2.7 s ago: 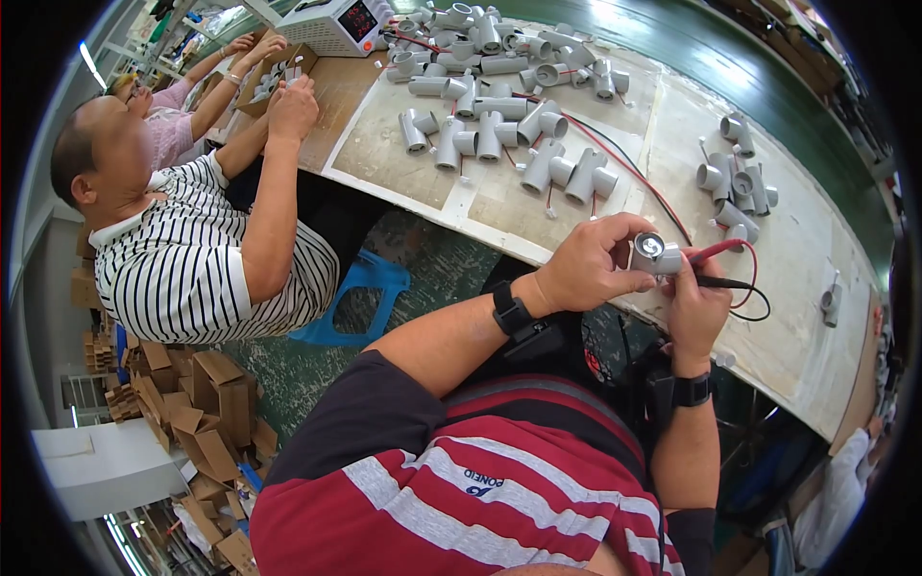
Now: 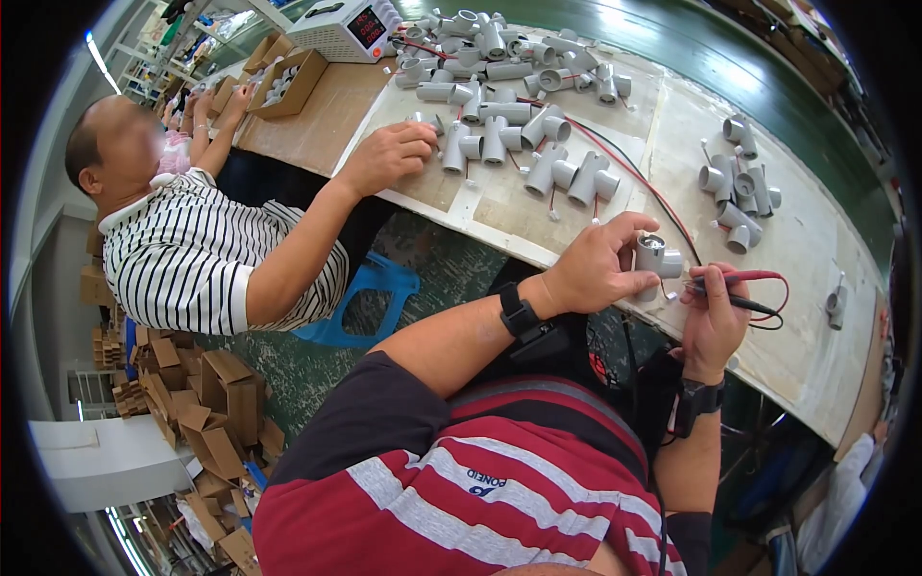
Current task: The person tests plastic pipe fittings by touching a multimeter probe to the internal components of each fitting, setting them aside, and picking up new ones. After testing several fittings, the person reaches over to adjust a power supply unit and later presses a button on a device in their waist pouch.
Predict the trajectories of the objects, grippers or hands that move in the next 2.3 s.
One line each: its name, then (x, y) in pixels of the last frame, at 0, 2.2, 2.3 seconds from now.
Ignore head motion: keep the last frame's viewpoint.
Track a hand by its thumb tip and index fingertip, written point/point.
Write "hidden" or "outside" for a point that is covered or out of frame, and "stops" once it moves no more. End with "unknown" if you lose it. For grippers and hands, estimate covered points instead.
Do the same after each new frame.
red and black test probes: (729, 289) (738, 310) (738, 310)
left hand: (649, 281)/(652, 230) (389, 10)/(380, 15) (393, 11)/(385, 16)
right hand: (716, 270)/(713, 262) (729, 297)/(726, 289) (727, 299)/(725, 291)

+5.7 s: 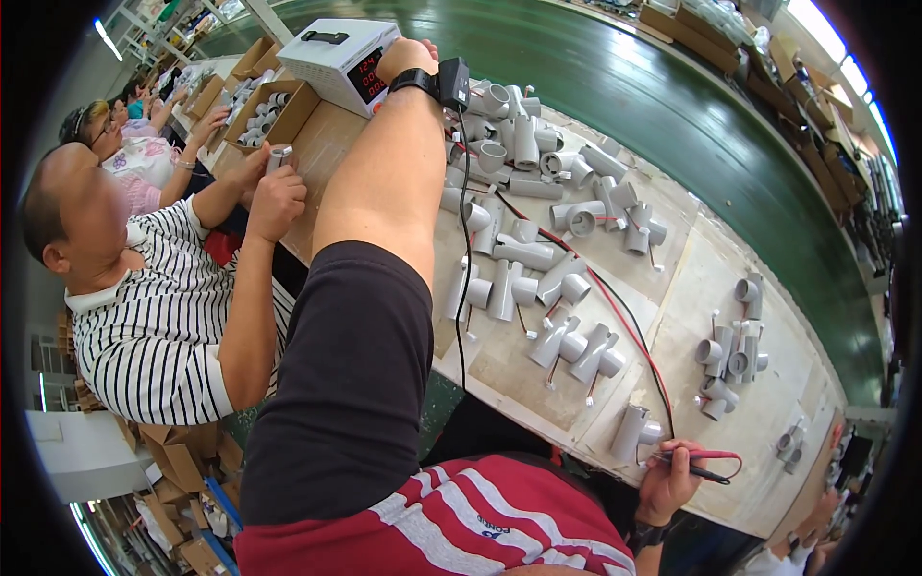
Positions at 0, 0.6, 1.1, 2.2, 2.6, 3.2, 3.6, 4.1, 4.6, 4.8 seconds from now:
red and black test probes: hidden (695, 463) hidden (693, 461) (691, 450) (694, 449) (697, 450) (692, 437) stops
left hand: (400, 45)/(413, 44) (398, 42)/(413, 45) (399, 41)/(412, 45) (396, 33)/(418, 43) outside (613, 441)/(653, 387) (632, 439)/(648, 398) (634, 435)/(650, 398) (636, 443)/(651, 411) (636, 443)/(652, 411)

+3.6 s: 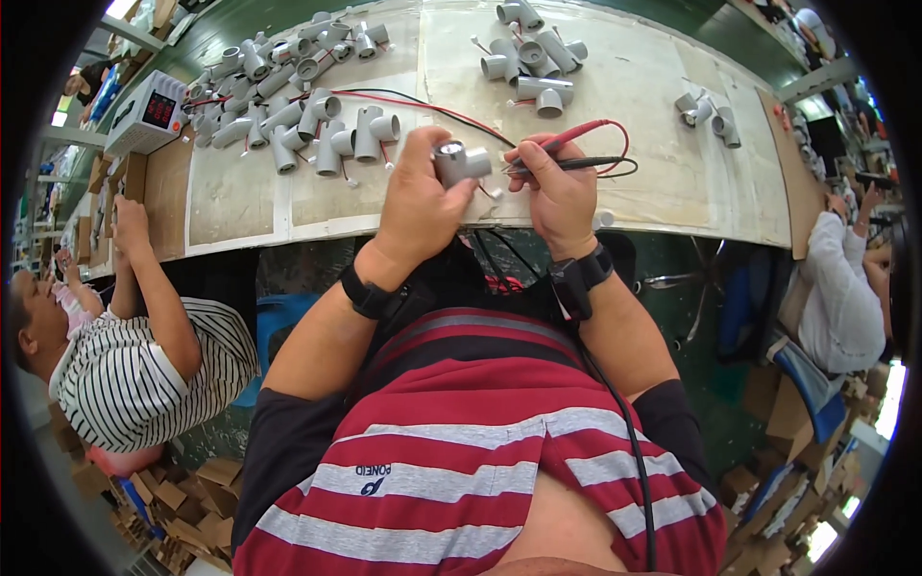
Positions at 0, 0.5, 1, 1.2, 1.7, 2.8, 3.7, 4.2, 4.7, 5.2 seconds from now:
red and black test probes: (559, 153) (541, 145) (535, 148) (538, 147) (525, 159) (541, 161) (541, 163) (557, 160) (572, 157) (549, 166)
gray plastic T-shaped fitting: (458, 163) (454, 158) (455, 164) (459, 164) (447, 173) (440, 172) (440, 179) (438, 177) (343, 169) (293, 173)
left hand: (476, 186)/(451, 137) (470, 179)/(445, 133) (474, 182)/(450, 139) (477, 183)/(453, 140) (465, 192)/(440, 151) (476, 192)/(452, 144) (479, 192)/(454, 147) (478, 189)/(452, 143) (389, 172)/(354, 135) (249, 139)/(224, 129)
right hand: (526, 144)/(522, 139) (502, 146)/(500, 145) (495, 150)/(496, 150) (498, 151)/(501, 150) (486, 160)/(490, 159) (506, 158)/(507, 156) (507, 158)/(506, 157) unknown

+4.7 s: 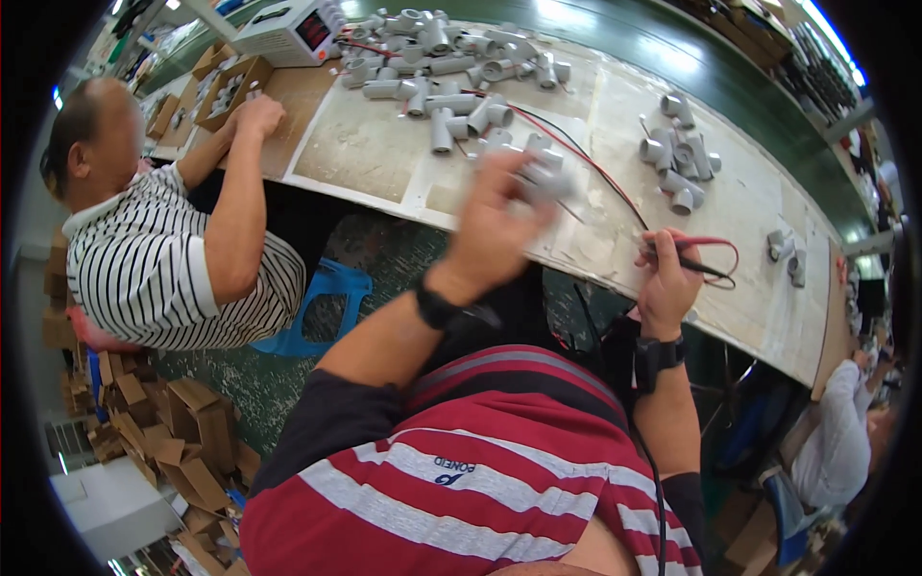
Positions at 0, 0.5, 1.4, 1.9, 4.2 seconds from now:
red and black test probes: (686, 253) (665, 255) (651, 259) (660, 255) (661, 244)
gray plastic T-shaped fitting: (539, 179) (481, 155) (397, 129) (397, 129) hidden
gray plastic T-shaped fitting: (684, 157) (684, 157) (648, 155) (642, 129) (594, 205)
left hand: (541, 202)/(525, 153) (407, 105)/(383, 83) (623, 157)/(629, 142) (628, 159)/(614, 136) (614, 222)/(591, 202)
right hand: (662, 233)/(659, 230) (636, 238)/(633, 235) (626, 251)/(625, 248) (634, 245)/(628, 244) (631, 225)/(629, 228)

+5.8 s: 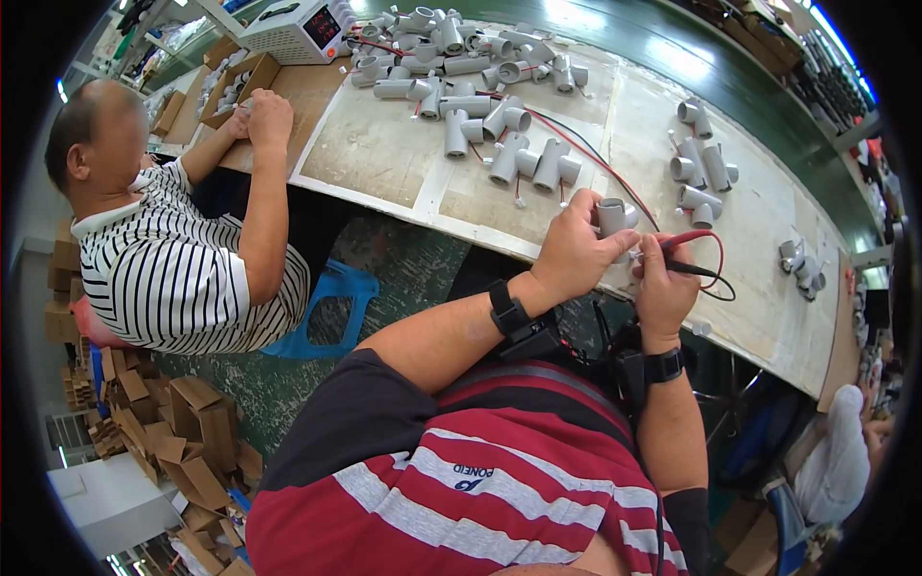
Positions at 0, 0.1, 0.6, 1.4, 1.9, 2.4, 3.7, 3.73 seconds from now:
red and black test probes: (677, 255) (679, 256) (687, 264) (704, 288) (693, 281) (696, 280) (671, 243) (672, 245)
gray plastic T-shaped fitting: (615, 219) (614, 219) (613, 222) (400, 137) stops
gray plastic T-shaped fitting: (700, 204) (700, 204) (700, 204) (700, 204) (687, 205) (670, 171) (614, 217) (617, 217)
left hand: (633, 234)/(608, 212) (633, 234)/(608, 211) (626, 230)/(606, 208) (630, 159)/(628, 143) (680, 206)/(689, 189) (659, 198)/(663, 178) (627, 239)/(616, 205) (627, 239)/(617, 205)

